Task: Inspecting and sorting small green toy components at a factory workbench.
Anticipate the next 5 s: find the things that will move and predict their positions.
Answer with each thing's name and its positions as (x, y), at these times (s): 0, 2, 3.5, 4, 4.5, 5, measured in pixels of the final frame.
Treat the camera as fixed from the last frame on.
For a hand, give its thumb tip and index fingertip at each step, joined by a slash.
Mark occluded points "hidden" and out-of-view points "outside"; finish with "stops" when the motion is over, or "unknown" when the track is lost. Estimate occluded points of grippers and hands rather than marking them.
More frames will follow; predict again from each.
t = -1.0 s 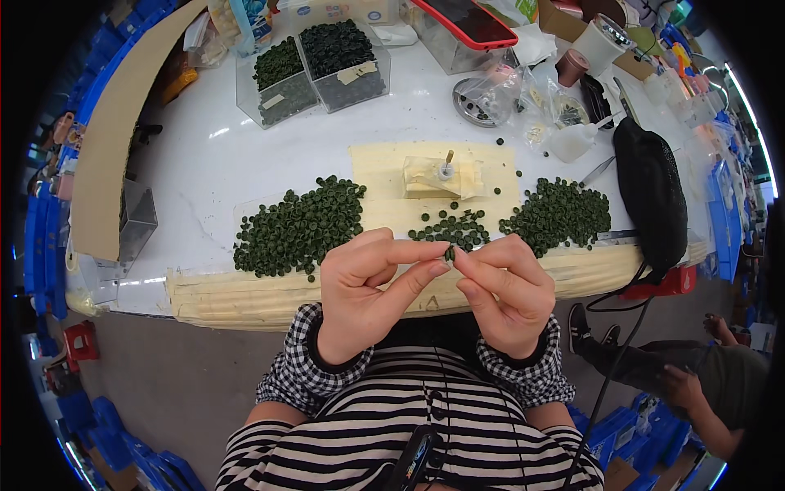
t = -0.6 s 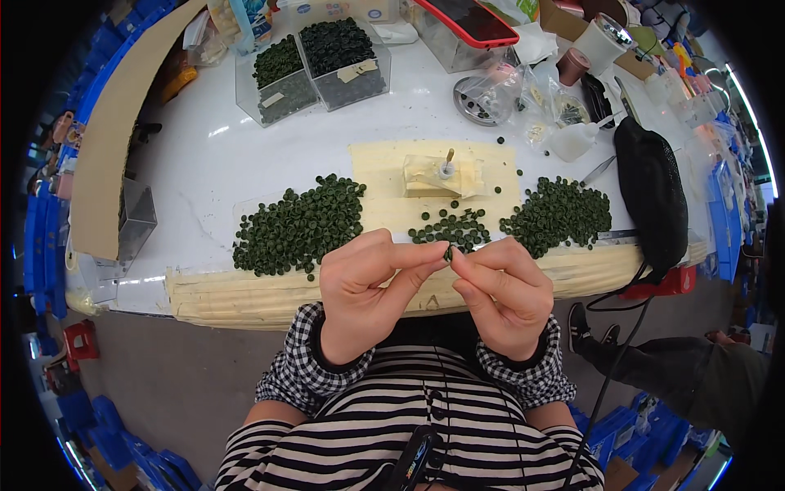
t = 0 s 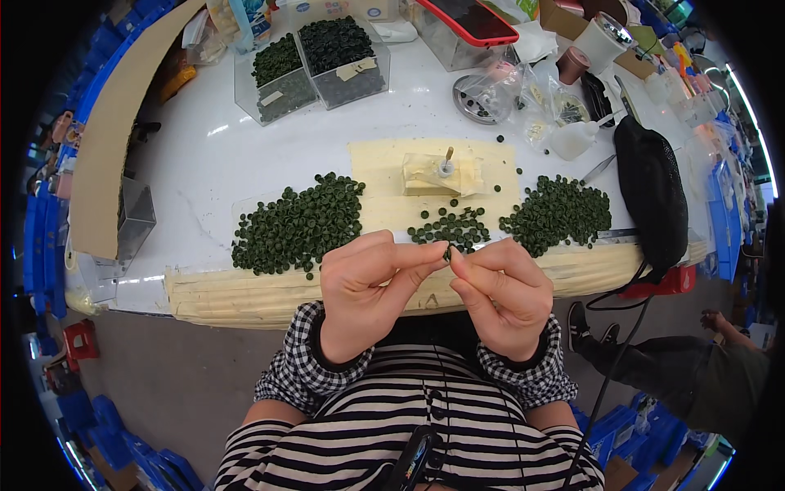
right hand: (450, 280)/(452, 257) (448, 275)/(449, 248) (449, 276)/(452, 247) (453, 275)/(457, 244) (456, 270)/(459, 239) (452, 277)/(454, 247)

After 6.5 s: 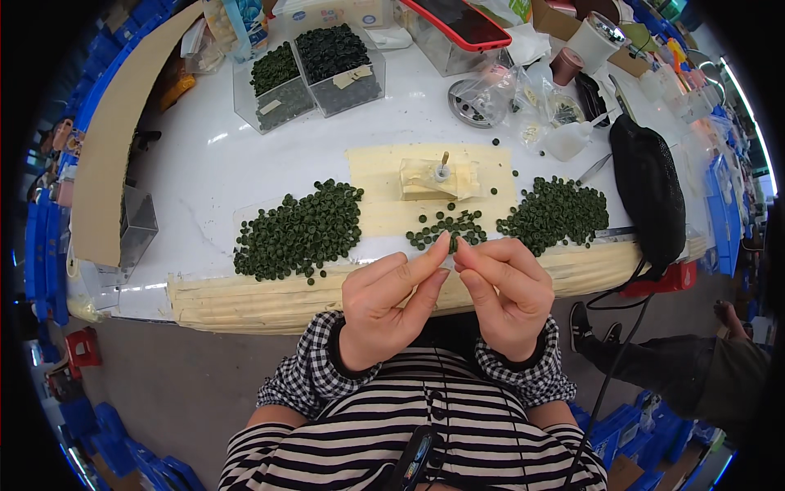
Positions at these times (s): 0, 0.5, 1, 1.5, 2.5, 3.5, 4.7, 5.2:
small dark green disc component: (453, 244) (451, 245) (445, 253) (443, 255) (436, 251) (446, 245) (442, 249) (442, 250)
left hand: (437, 272)/(447, 231) (435, 269)/(444, 233) (433, 264)/(433, 240) (435, 271)/(431, 244) (428, 264)/(426, 235) (426, 275)/(442, 237) (430, 264)/(430, 238) (431, 264)/(429, 240)
right hand: (457, 271)/(459, 241) (456, 271)/(457, 242) (453, 273)/(452, 246) (453, 273)/(449, 244) (445, 281)/(443, 250) (449, 272)/(448, 245) (453, 273)/(450, 245) unknown

